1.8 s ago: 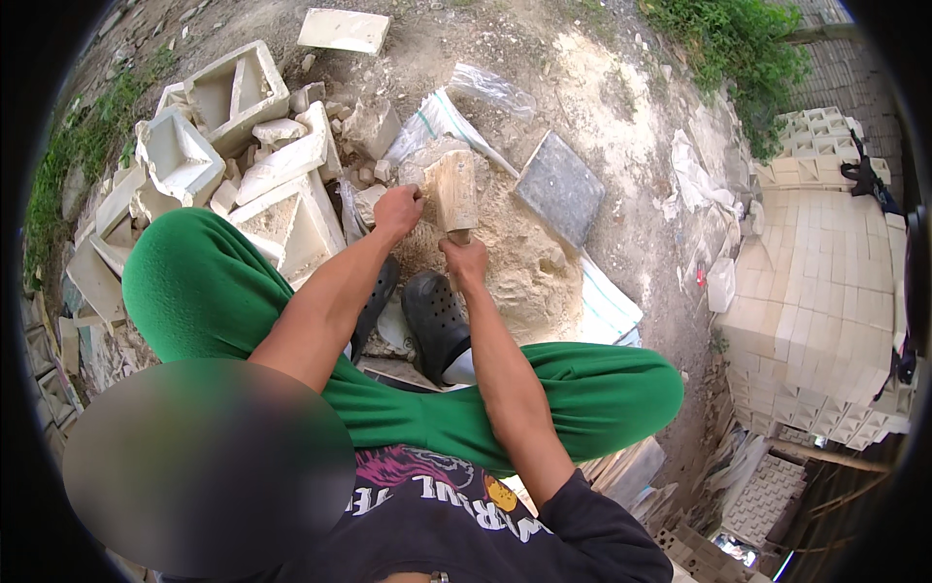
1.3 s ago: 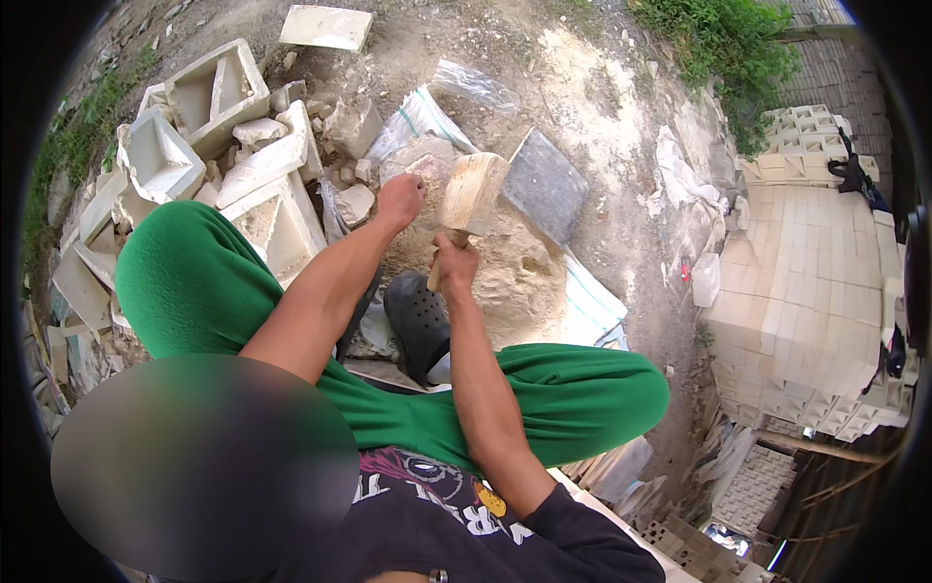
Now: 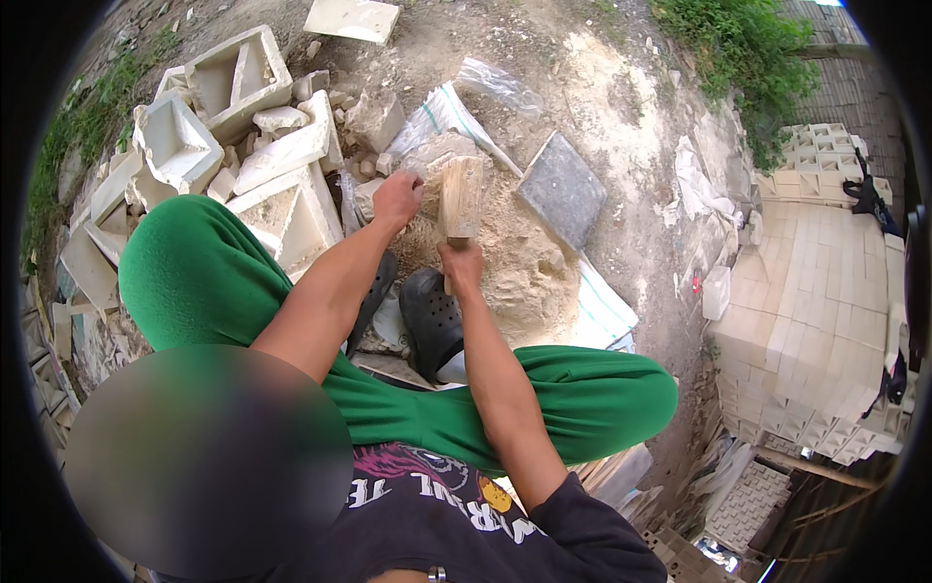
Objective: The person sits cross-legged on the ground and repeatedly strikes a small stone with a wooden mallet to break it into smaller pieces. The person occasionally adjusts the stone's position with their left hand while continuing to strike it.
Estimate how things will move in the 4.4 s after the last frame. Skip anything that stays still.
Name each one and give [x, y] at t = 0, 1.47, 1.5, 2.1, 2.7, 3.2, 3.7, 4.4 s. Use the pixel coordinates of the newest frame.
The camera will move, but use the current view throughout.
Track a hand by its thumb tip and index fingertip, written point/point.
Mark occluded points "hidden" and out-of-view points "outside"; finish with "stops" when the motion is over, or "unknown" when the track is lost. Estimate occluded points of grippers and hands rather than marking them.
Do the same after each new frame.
wooden mallet: [462, 200] [478, 191] [481, 190] [467, 196] [474, 200] [467, 205] [468, 204] [477, 181]
left hand: [420, 187]/[418, 183] [428, 205]/[423, 200] [429, 204]/[424, 199] [424, 192]/[410, 153] [411, 196]/[412, 175] [429, 228]/[441, 207] [427, 203]/[430, 177] [424, 205]/[429, 178]
right hand: [442, 241]/[454, 243] [450, 234]/[460, 240] [451, 233]/[461, 238] [443, 241]/[446, 246] [447, 243]/[451, 249] [441, 246]/[445, 252] [440, 246]/[443, 252] [446, 222]/[459, 223]

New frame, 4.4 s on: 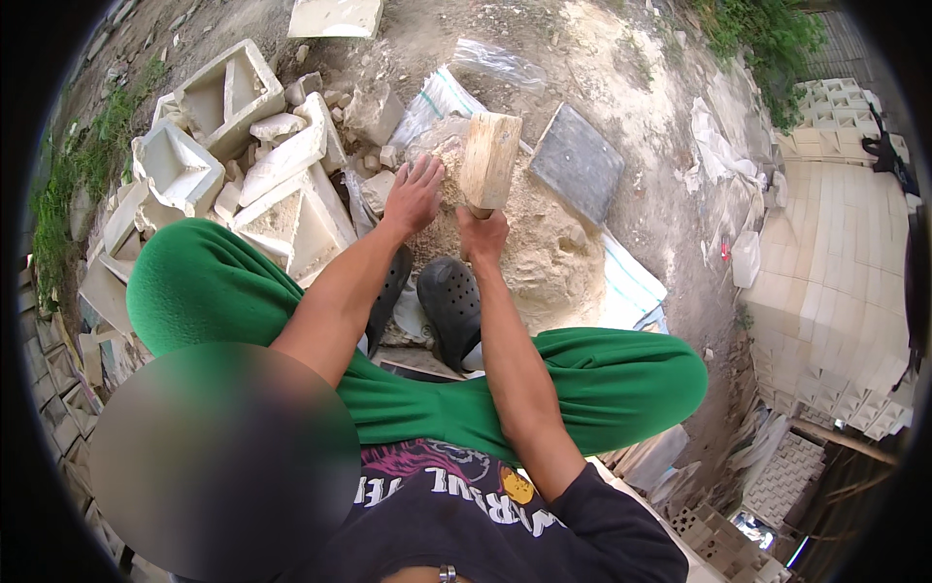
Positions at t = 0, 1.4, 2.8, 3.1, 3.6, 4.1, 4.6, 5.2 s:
wooden mallet: [488, 163] [463, 174] [519, 159] [509, 174] [494, 151] [482, 160] [480, 159] [466, 166]
left hand: [437, 193]/[440, 165] [426, 181]/[420, 157] [421, 185]/[413, 159] [426, 188]/[413, 159] [429, 184]/[415, 159] [423, 183]/[413, 161] [423, 188]/[412, 157] [413, 183]/[419, 158]
right hand: [460, 208]/[474, 208] [460, 224]/[473, 222] [493, 207]/[502, 214] [487, 221]/[497, 227] [469, 200]/[482, 201] [464, 211]/[475, 217] [464, 211]/[477, 212] [452, 217]/[466, 217]

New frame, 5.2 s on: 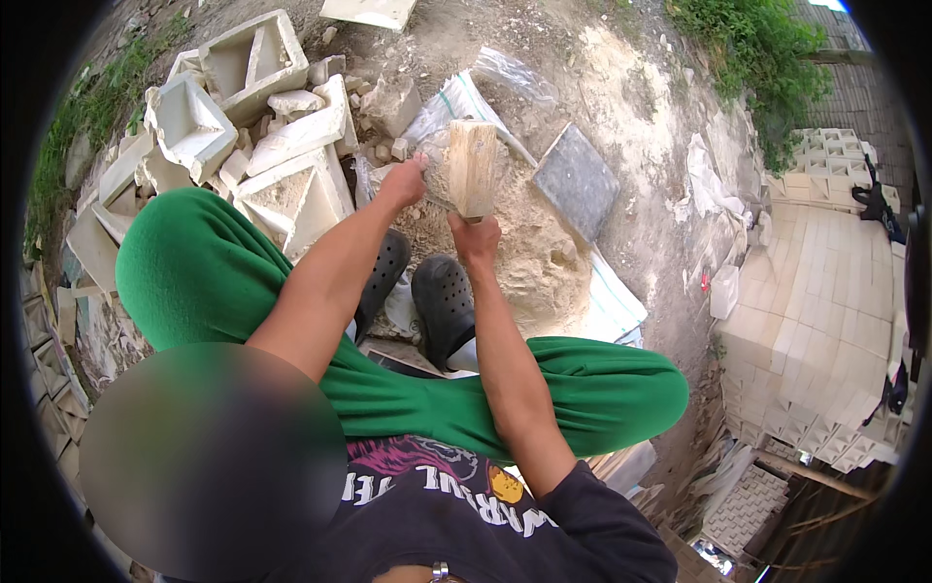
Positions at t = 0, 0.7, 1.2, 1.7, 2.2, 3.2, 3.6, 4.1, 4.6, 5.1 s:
wooden mallet: [472, 171] [491, 171] [481, 182] [499, 192] [472, 182] [477, 174] [496, 163] [473, 166] [484, 164] [478, 172]
left hand: [417, 180]/[426, 157] [427, 210]/[416, 198] [413, 211]/[409, 207] [444, 179]/[433, 177] [443, 166]/[440, 161] [440, 176]/[442, 165] [435, 176]/[436, 164] [430, 175]/[430, 166] [425, 171]/[421, 166] [408, 187]/[403, 186]
right hand: [452, 217]/[465, 219] [463, 219]/[475, 223] [457, 228]/[464, 233] [468, 231]/[467, 239] [452, 227]/[464, 232] [456, 217]/[472, 220] [464, 208]/[470, 211] [455, 214]/[471, 215] [466, 210]/[474, 213] [464, 222]/[474, 226]

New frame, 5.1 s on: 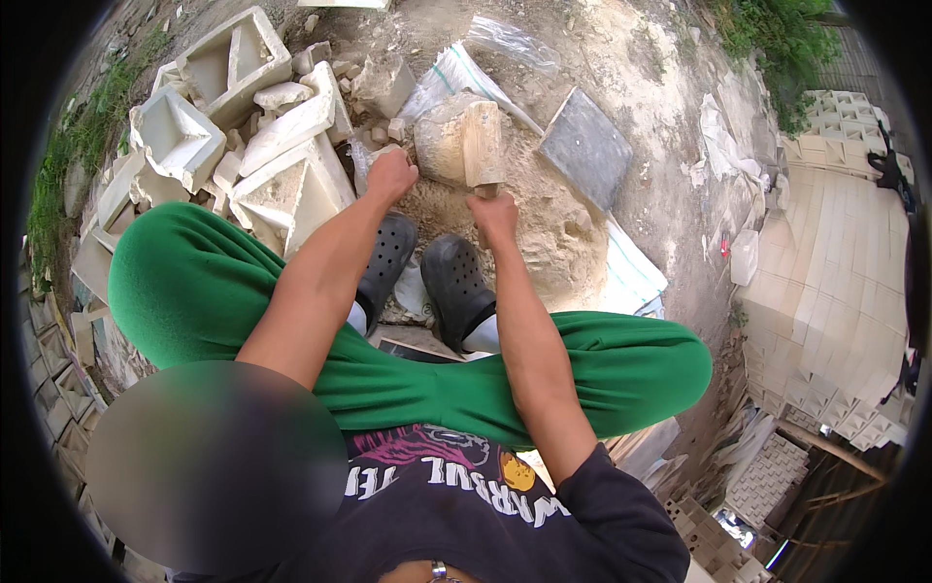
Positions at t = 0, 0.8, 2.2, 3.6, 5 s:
wooden mallet: [484, 146] [486, 148] [500, 137] [476, 139] [481, 154]
left hand: [411, 167]/[407, 166] [414, 188]/[415, 183] [440, 146]/[434, 141] [433, 162]/[430, 159] [402, 148]/[398, 147]

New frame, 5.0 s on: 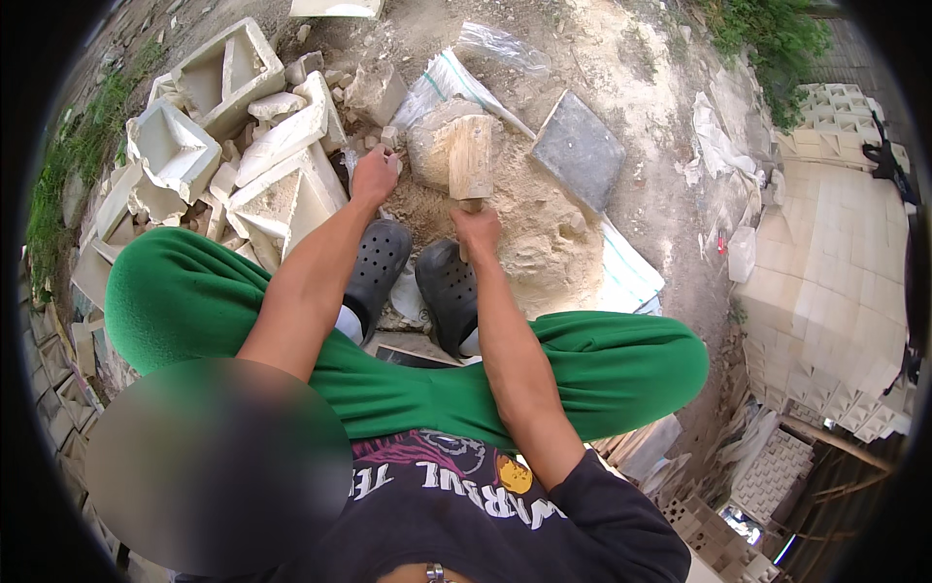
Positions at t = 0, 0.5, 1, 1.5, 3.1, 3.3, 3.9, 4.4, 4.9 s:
wooden mallet: [470, 159] [455, 163] [457, 163] [478, 170] [495, 149] [468, 164] stops
left hand: [392, 156]/[389, 155] [395, 181]/[401, 177] [395, 194]/[393, 196] [429, 157]/[425, 153] [401, 168]/[397, 165] [403, 177]/[399, 173] [399, 206]/[401, 202] [408, 210]/[407, 208] [410, 216]/[408, 210]
right hand: [453, 206]/[465, 211] [448, 209]/[460, 212] [446, 219]/[453, 226] [453, 222]/[455, 227] [458, 194]/[469, 193] [455, 215]/[472, 217] [449, 215]/[465, 220] [446, 215]/[457, 221] [447, 217]/[454, 223]

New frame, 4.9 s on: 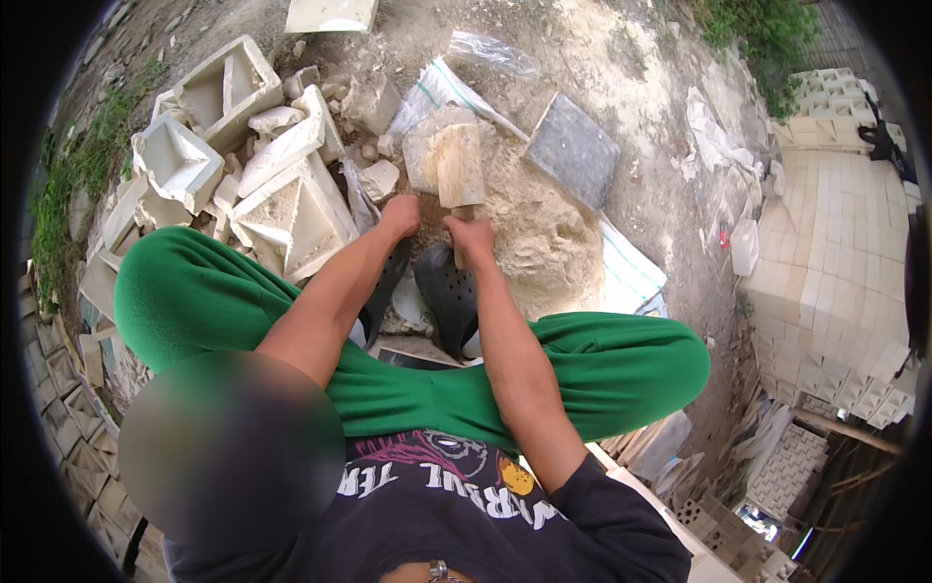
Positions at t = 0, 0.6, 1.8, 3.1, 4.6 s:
wooden mallet: [460, 168] [488, 166] [470, 157] [473, 134] [456, 156]
left hand: [411, 222]/[409, 216] [448, 158]/[447, 146] [438, 160]/[436, 153] [413, 160]/[410, 153] [413, 167]/[416, 156]
right hand: [447, 221]/[454, 227] [462, 217]/[467, 223] [459, 206]/[469, 212] [455, 184]/[468, 188] [452, 210]/[467, 217]

